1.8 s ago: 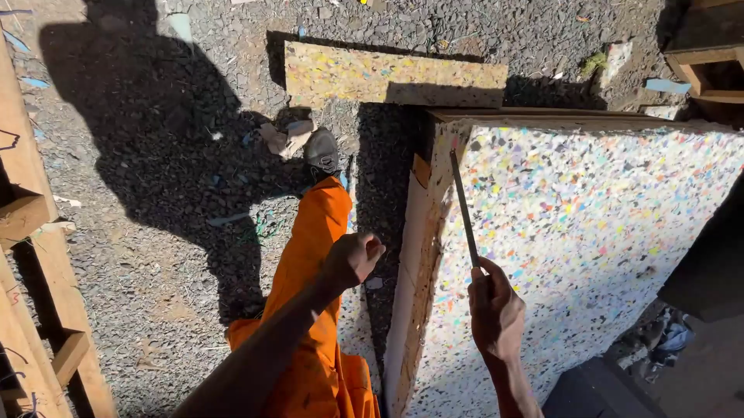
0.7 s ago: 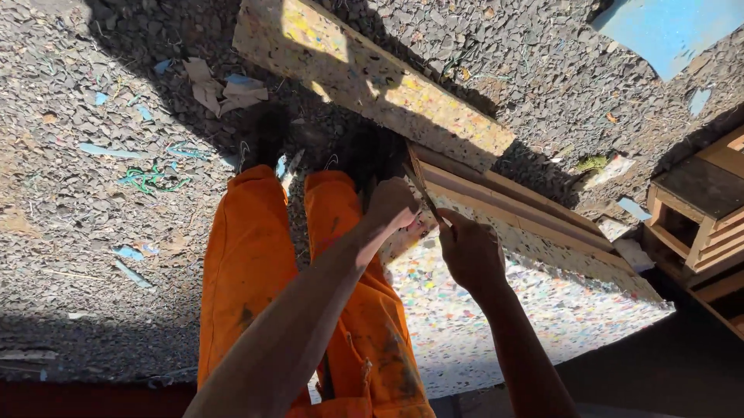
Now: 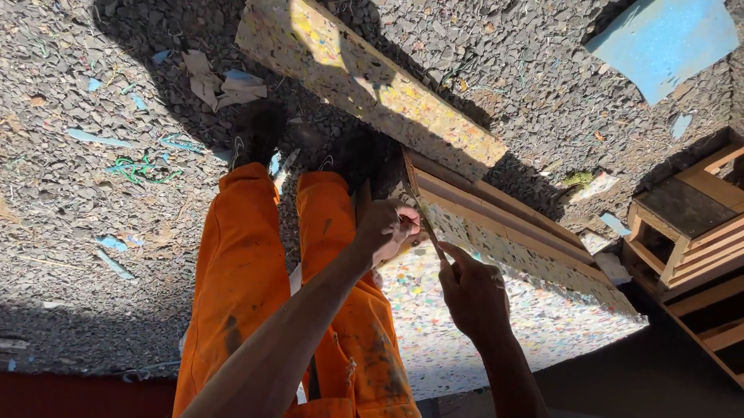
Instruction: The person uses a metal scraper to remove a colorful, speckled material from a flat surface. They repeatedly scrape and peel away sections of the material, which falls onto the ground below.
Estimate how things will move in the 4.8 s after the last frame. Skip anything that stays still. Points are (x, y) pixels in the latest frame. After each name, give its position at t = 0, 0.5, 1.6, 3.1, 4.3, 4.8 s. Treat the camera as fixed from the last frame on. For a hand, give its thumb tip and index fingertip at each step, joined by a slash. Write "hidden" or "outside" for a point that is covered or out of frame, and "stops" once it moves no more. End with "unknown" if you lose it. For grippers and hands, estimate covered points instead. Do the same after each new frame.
long thin metal blade: (429, 230) (423, 233) (418, 242) (416, 232) (407, 237) (409, 244)
small speckled foam piece: (407, 221) (398, 209) (405, 205) (421, 206) (413, 215) (418, 212)
left hand: (423, 231)/(419, 226) (426, 240)/(425, 233) (417, 222)/(414, 222) (396, 213)/(402, 209) (395, 204)/(391, 208) (401, 213)/(395, 217)
right hand: (445, 267)/(438, 251) (439, 268)/(432, 251) (421, 262)/(422, 244) (431, 279)/(431, 272) (417, 269)/(413, 250) (424, 280)/(417, 259)

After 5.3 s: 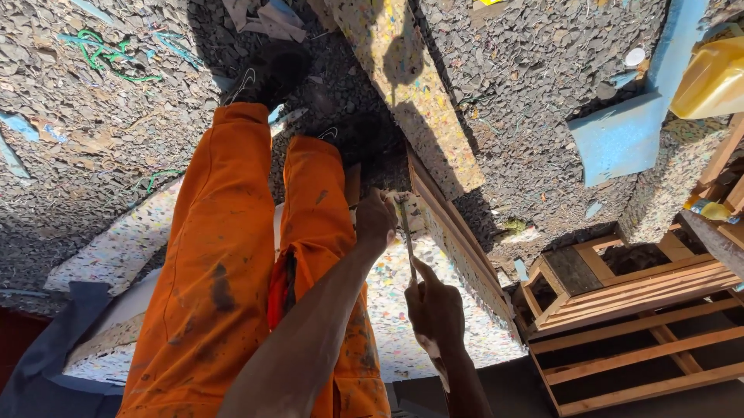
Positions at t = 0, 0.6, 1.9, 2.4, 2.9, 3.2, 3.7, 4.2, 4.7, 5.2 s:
long thin metal blade: (408, 240) (409, 235) (397, 245) (390, 245) (389, 251) (388, 217) (384, 214) stops
small speckled foam piece: (393, 210) (393, 206) (383, 206) (376, 206) (374, 205) (371, 205) (364, 208) (358, 211) (359, 202) (360, 200)
left hand: (391, 200)/(384, 202) (387, 197)/(381, 200) (375, 193)/(371, 204) (363, 193)/(360, 202) (357, 191)/(355, 200) (356, 191)/(352, 197) (346, 194)/(341, 197) (340, 196)/(332, 199) (345, 182)/(338, 186) (342, 181)/(337, 184)
right hand: (413, 286)/(411, 265) (416, 279)/(413, 258) (402, 288)/(402, 266) (393, 291)/(395, 268) (392, 296)/(393, 274) (392, 242)/(391, 229) (387, 243)/(384, 231) (376, 254)/(380, 237) (383, 258)/(383, 242) (385, 252)/(385, 238)

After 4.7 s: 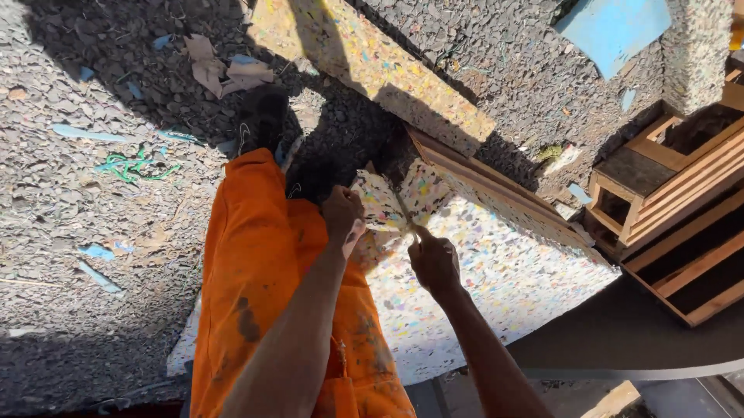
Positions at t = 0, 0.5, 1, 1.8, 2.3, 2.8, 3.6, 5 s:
long thin metal blade: (401, 207) (401, 209) (398, 208) (408, 261) (392, 263) (387, 267) (402, 211) (393, 217)
small speckled foam piece: (375, 202) (376, 200) (376, 201) (371, 205) (351, 213) (344, 216) (385, 193) (368, 179)
left hand: (355, 190)/(352, 197) (352, 190)/(349, 195) (349, 191)/(348, 196) (343, 202)/(343, 206) (313, 201)/(313, 208) (305, 203)/(302, 211) (404, 234)/(378, 223) (381, 210)/(370, 211)
right hand: (418, 244)/(411, 229) (416, 238)/(412, 224) (415, 238)/(410, 224) (422, 292)/(419, 268) (410, 305)/(408, 281) (405, 311)/(401, 290) (418, 258)/(417, 238) (396, 253)/(397, 233)

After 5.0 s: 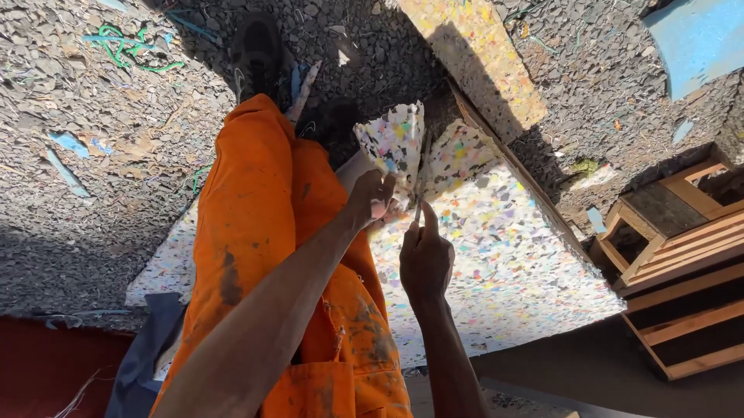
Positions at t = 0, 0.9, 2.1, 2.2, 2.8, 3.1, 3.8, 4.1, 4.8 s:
long thin metal blade: (421, 186) (402, 214) (401, 214) (402, 209) (409, 188) (401, 210) (402, 200) (401, 195) (395, 222)
small speckled foam piece: (393, 145) (383, 152) (397, 135) (395, 143) (387, 146) (380, 143) (385, 148) (377, 154) (375, 149)
left hand: (399, 183)/(385, 182) (386, 198)/(384, 184) (409, 188)/(392, 201) (406, 195)/(388, 199) (400, 188)/(386, 203) (402, 190)/(388, 214) (394, 187)/(384, 212) (389, 190)/(384, 216) (380, 180)/(376, 210)
right hand: (414, 226)/(421, 205) (397, 248)/(398, 228) (392, 252)/(396, 230) (394, 241)/(398, 221) (388, 240)/(398, 213) (390, 234)/(399, 219) (383, 254)/(387, 232) (389, 230)/(392, 214) (390, 260)/(393, 239)

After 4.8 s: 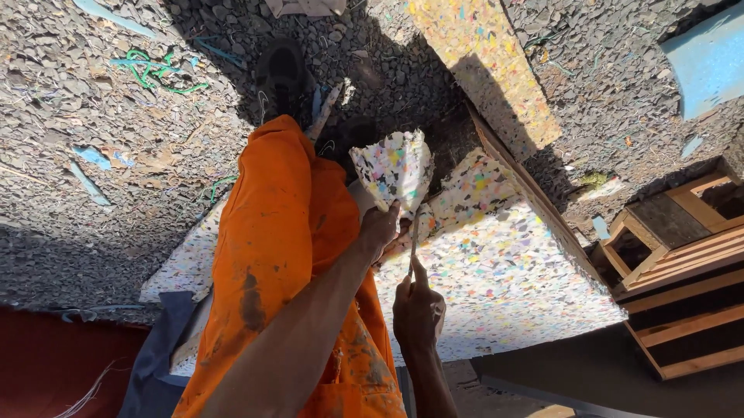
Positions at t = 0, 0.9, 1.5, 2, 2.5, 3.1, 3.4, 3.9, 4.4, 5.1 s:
long thin metal blade: (414, 244) (416, 226) (414, 230) (414, 225) (411, 221) (416, 201) (409, 228) (405, 252) (486, 233) (487, 231)
small speckled foam piece: (394, 171) (392, 153) (377, 151) (362, 165) (360, 160) (361, 154) (362, 151) (331, 164) (324, 148) (316, 142)
left hand: (398, 199)/(393, 229) (423, 186)/(424, 178) (394, 217)/(410, 210) (401, 203)/(414, 209) (407, 157)/(426, 159) (408, 192)/(418, 187) (394, 203)/(411, 192) (379, 194)/(386, 198) (357, 187)/(364, 191) (347, 178)/(364, 164)
right hand: (409, 280)/(411, 259) (407, 257)/(411, 240) (404, 266)/(407, 245) (402, 259)/(409, 240) (407, 257)/(414, 231) (412, 237)/(415, 213) (409, 271)/(411, 250) (408, 307)/(409, 279) (493, 305)/(494, 271) (490, 301)/(498, 269)

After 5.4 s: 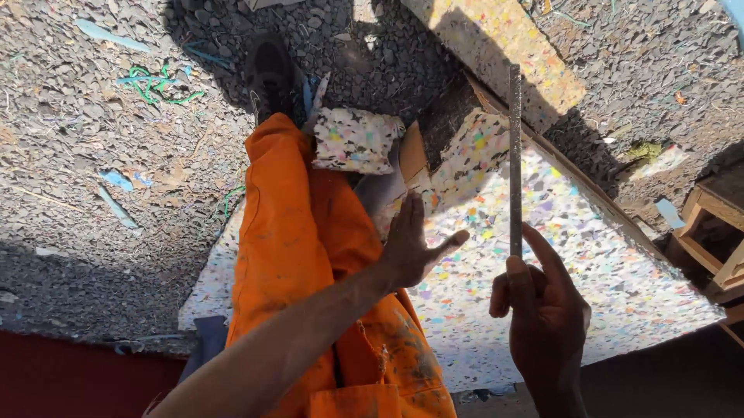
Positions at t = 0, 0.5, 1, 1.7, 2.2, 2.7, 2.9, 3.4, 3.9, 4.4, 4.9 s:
long thin metal blade: (515, 163) (594, 125) (533, 150) (450, 218) (449, 186) (467, 149) (396, 235) (388, 262) (428, 176) (423, 198) (416, 184)
left hand: (449, 229)/(409, 186) (447, 236)/(422, 186) (459, 182)/(462, 175) (460, 178)/(457, 177) (436, 165)/(439, 157) (428, 213)/(428, 210) (411, 209)/(410, 210) (370, 187)/(379, 183) (420, 211)/(420, 205) (421, 204)/(425, 207) (422, 203)/(421, 201)
right hand: (513, 260)/(519, 227) (536, 259)/(526, 246) (475, 236)/(459, 250) (422, 251)/(416, 265) (394, 260)/(399, 264) (405, 257)/(404, 265) (359, 288)/(357, 299) (352, 317)/(349, 327) (423, 233)/(418, 251) (427, 259)/(419, 278) (427, 239)/(421, 261)

